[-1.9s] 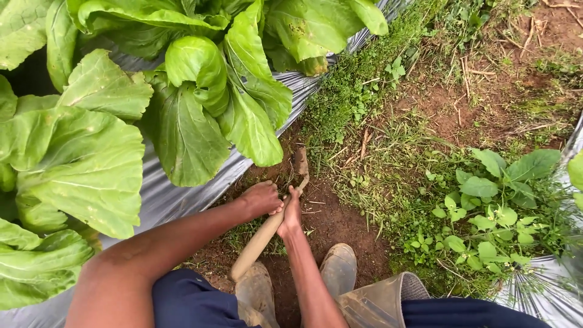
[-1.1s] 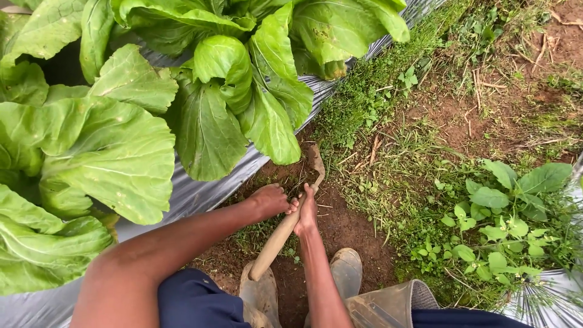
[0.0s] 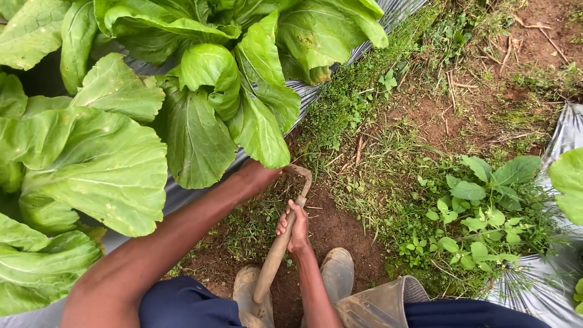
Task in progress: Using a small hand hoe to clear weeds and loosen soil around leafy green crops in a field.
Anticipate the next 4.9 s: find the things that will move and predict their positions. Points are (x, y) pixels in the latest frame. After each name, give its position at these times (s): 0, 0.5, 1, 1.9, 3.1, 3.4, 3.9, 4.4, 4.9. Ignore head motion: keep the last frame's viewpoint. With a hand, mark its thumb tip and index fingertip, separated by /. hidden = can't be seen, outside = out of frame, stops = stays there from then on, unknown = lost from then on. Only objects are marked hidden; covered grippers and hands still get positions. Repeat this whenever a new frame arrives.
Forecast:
small hand hoe with wooden handle: (286, 230) (307, 218) (302, 202) (344, 203) (337, 185) (339, 177) (343, 177) (340, 187) (344, 181)
left hand: (284, 172)/(288, 169) (276, 189)/(281, 198) (332, 174)/(339, 163) (312, 131)/(308, 125) (308, 128)/(310, 109) (303, 132)/(311, 121) (303, 132)/(313, 123) (302, 129)/(310, 124) (298, 131)/(307, 128)
right hand: (291, 201)/(289, 211) (323, 197)/(317, 206) (326, 166)/(319, 172) (342, 172)/(339, 174) (339, 156)/(336, 159) (343, 152)/(340, 154) (350, 150)/(347, 153) (343, 158)/(339, 161) (347, 158)/(345, 162)

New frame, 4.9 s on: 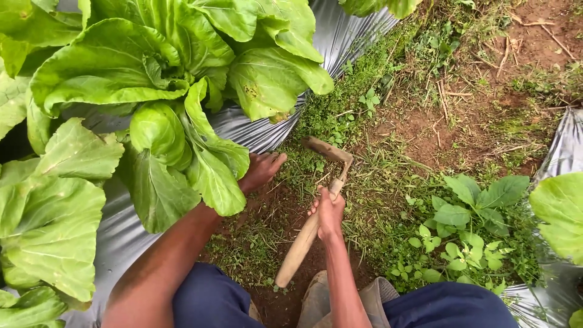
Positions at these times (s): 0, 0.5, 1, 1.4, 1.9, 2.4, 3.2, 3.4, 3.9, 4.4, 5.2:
small hand hoe with wooden handle: (318, 212) (312, 222) (316, 213) (314, 215) (309, 217) (316, 213) (315, 206) (315, 210) (312, 222) (322, 214) (305, 216)
left hand: (277, 159)/(284, 156) (278, 158)/(286, 156) (276, 159)/(286, 156) (273, 164)/(281, 154) (272, 163)/(285, 154) (282, 162)/(282, 160) (286, 162)/(283, 163) (286, 162)/(283, 163) (280, 166)/(284, 167) (243, 244)/(249, 241) (263, 243)/(237, 252)
right hand: (320, 188)/(318, 193) (310, 193)/(310, 200) (320, 191)/(320, 195) (316, 191)/(316, 195) (308, 189)/(307, 196) (321, 187)/(318, 193) (322, 184)/(320, 188) (320, 185)/(317, 189) (309, 193)/(306, 196) (326, 189)/(328, 197) (305, 193)/(309, 199)

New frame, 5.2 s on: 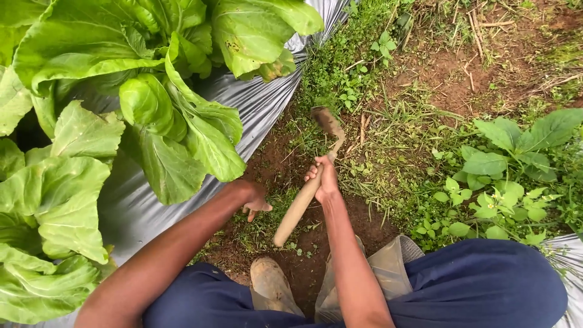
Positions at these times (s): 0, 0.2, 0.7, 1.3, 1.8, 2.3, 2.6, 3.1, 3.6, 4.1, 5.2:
small hand hoe with wooden handle: (315, 180) (303, 191) (305, 192) (310, 184) (302, 189) (307, 187) (308, 190) (310, 189) (306, 192) (305, 190) (308, 187)
left hand: (272, 209)/(248, 219) (287, 184)/(271, 187) (296, 151)/(305, 141) (290, 147)/(295, 144) (280, 165)/(289, 168) (274, 188)/(277, 191) (284, 158)/(291, 154) (284, 147)/(292, 133) (284, 144)/(291, 138) (279, 175)/(282, 174) (281, 166)/(285, 139)
right hand: (313, 157)/(318, 163) (302, 168)/(306, 173) (303, 170)/(307, 176) (311, 164)/(314, 170) (300, 166)/(304, 172) (307, 163)/(310, 169) (308, 167)/(311, 174) (313, 167)/(312, 172) (306, 170)/(307, 176) (308, 158)/(307, 170) (313, 157)/(310, 165)

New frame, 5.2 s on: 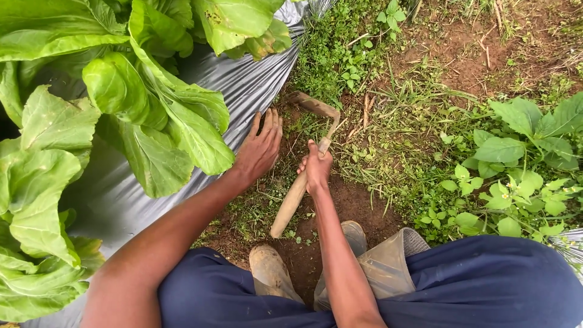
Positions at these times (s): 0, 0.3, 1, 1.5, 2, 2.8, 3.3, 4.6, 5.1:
small hand hoe with wooden handle: (306, 173) (310, 172) (314, 167) (312, 170) (310, 174) (307, 174) (305, 173) (307, 170) (299, 184)
left hand: (277, 151)/(281, 122) (277, 149)/(279, 123) (278, 138)/(277, 128) (276, 139)/(277, 134) (275, 140)/(276, 130) (270, 135)/(271, 125) (278, 140)/(277, 128) (284, 148)/(278, 130) (280, 140)/(281, 126)
right hand: (311, 141)/(308, 150) (315, 145)/(312, 152) (321, 146)/(317, 149) (316, 148)/(314, 152) (313, 152)/(311, 155) (309, 151)/(308, 154) (303, 153)/(304, 156) (307, 152)/(308, 156) (298, 159)/(296, 162)

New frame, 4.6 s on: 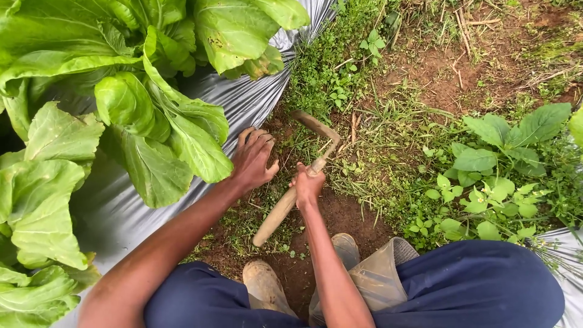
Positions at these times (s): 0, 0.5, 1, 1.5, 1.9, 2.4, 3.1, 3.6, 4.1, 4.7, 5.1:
small hand hoe with wooden handle: (300, 185) (292, 198) (285, 207) (300, 205) (299, 202) (305, 197) (306, 198) (308, 197) (308, 201) (323, 194) (317, 194)
left hand: (277, 163)/(271, 147) (274, 156)/(275, 143) (258, 158)/(279, 147) (257, 200)/(265, 204) (275, 186)/(284, 179) (281, 157)/(295, 145) (288, 148)/(293, 145) (288, 145)/(294, 143) (276, 177)/(281, 178) (294, 169)/(308, 153) (294, 163)/(298, 162)
right hand: (300, 168)/(300, 171) (291, 174)/(290, 177) (280, 185)/(282, 188) (307, 184)/(306, 189) (304, 179)/(302, 183) (316, 181)/(313, 186) (311, 180)/(309, 182) (311, 177)/(310, 179) (314, 181)/(312, 185) (334, 174)/(333, 177) (330, 176)/(328, 177)

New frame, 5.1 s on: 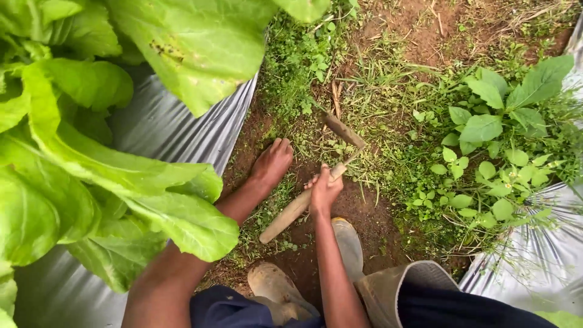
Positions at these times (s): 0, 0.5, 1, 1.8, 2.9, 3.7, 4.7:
small hand hoe with wooden handle: (315, 189) (313, 199) (315, 187) (309, 203) (299, 210) (301, 204) (299, 212)
left hand: (280, 155)/(284, 153) (282, 161)/(285, 156) (286, 169)/(286, 149) (286, 167)/(291, 157) (290, 171)/(302, 161) (291, 156)/(297, 156) (273, 167)/(279, 160)
right hand: (326, 166)/(323, 167) (317, 174)/(317, 179) (322, 166)/(318, 167) (314, 179)/(311, 183) (307, 187)/(305, 190) (307, 181)/(304, 185) (306, 188)/(301, 193)

